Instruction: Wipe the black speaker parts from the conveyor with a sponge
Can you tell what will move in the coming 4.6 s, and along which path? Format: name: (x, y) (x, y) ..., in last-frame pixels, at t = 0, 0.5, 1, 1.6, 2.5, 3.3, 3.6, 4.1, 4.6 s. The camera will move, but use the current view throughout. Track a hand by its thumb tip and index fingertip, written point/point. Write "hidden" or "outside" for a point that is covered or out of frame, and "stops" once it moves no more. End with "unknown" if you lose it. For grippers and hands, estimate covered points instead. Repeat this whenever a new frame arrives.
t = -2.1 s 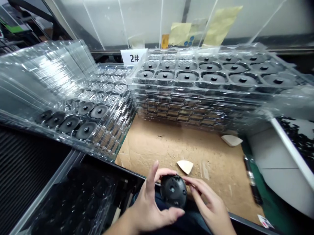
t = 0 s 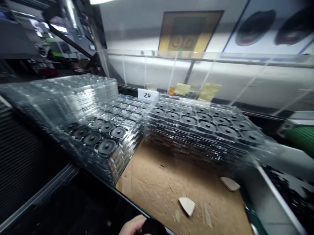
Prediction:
black oval speaker part: hidden (92, 116) (97, 121) stops
black oval speaker part: hidden hidden (189, 208) (178, 211) (161, 189) (183, 218) (188, 221) (187, 222) outside
cream wedge-shaped sponge: (187, 206) (187, 206) (187, 206) (187, 206) (183, 200) (180, 197) (182, 203) outside (190, 218)

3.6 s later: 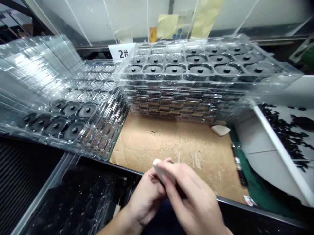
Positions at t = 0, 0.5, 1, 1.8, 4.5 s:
black oval speaker part: (172, 183) (169, 186) (172, 216) (169, 176) (167, 175)
cream wedge-shaped sponge: (162, 171) (184, 197) (167, 188) (194, 162) (173, 153)
left hand: (167, 186)/(168, 163) (167, 199)/(167, 166) (182, 196)/(187, 195) (163, 181)/(167, 162) (166, 179)/(168, 159)
right hand: (172, 180)/(160, 170) (185, 198)/(171, 190) (179, 194)/(161, 187) (191, 168)/(186, 156) (178, 160)/(168, 157)

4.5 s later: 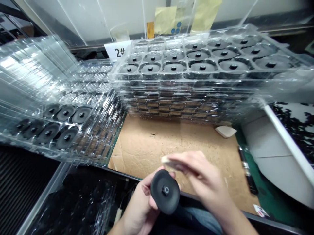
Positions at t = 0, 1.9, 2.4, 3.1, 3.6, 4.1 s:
black oval speaker part: (165, 191) hidden (175, 208) (160, 189) (158, 183) (170, 194)
cream wedge-shaped sponge: (173, 163) (191, 183) (178, 185) (178, 169) (160, 206) (182, 187)
right hand: (178, 171)/(167, 167) (202, 189)/(187, 176) (181, 193)/(162, 190) (183, 169)/(175, 164) (169, 201)/(154, 190) (194, 204)/(176, 188)

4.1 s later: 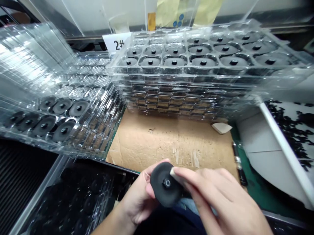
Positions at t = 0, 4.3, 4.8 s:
black oval speaker part: hidden outside (277, 120)
cream wedge-shaped sponge: (178, 177) (178, 161) (178, 161)

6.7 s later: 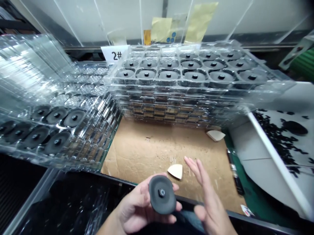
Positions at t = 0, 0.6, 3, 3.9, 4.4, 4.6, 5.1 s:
black oval speaker part: (162, 194) (152, 180) (159, 217) (155, 204) (160, 215) (154, 211) (159, 215)
cream wedge-shaped sponge: (176, 171) (176, 178) (139, 202) (151, 184) (151, 191) (180, 183) (167, 208)
left hand: (152, 197)/(165, 177) (143, 181)/(148, 166) (150, 222)/(162, 188) (149, 215)/(159, 182) (151, 231)/(168, 193) (144, 231)/(159, 186) (149, 233)/(165, 191)
right hand: (193, 205)/(195, 161) (175, 178)/(171, 172) (174, 217)/(152, 205) (163, 203)/(151, 186) (183, 211)/(172, 190) (186, 193)/(176, 182) outside/(162, 234)

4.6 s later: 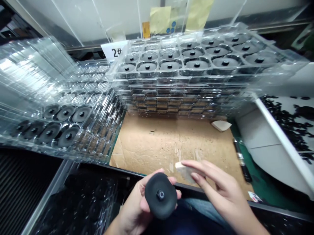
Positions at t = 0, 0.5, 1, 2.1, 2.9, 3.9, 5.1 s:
black oval speaker part: (161, 196) (167, 200) (165, 186) (165, 176) (167, 183) (167, 195) (167, 198)
cream wedge-shaped sponge: (185, 171) (173, 192) (165, 188) (189, 167) (209, 180) (187, 160) (150, 177)
left hand: (152, 207)/(164, 172) (157, 209)/(171, 177) (157, 203)/(163, 167) (166, 195)/(156, 159) (162, 201)/(161, 163) (154, 199)/(168, 168) (156, 190)/(169, 169)
right hand: (191, 178)/(181, 169) (188, 216)/(169, 212) (188, 204)/(166, 195) (187, 174)/(180, 156) (206, 183)/(195, 170) (190, 163)/(180, 156) (176, 180)/(159, 176)

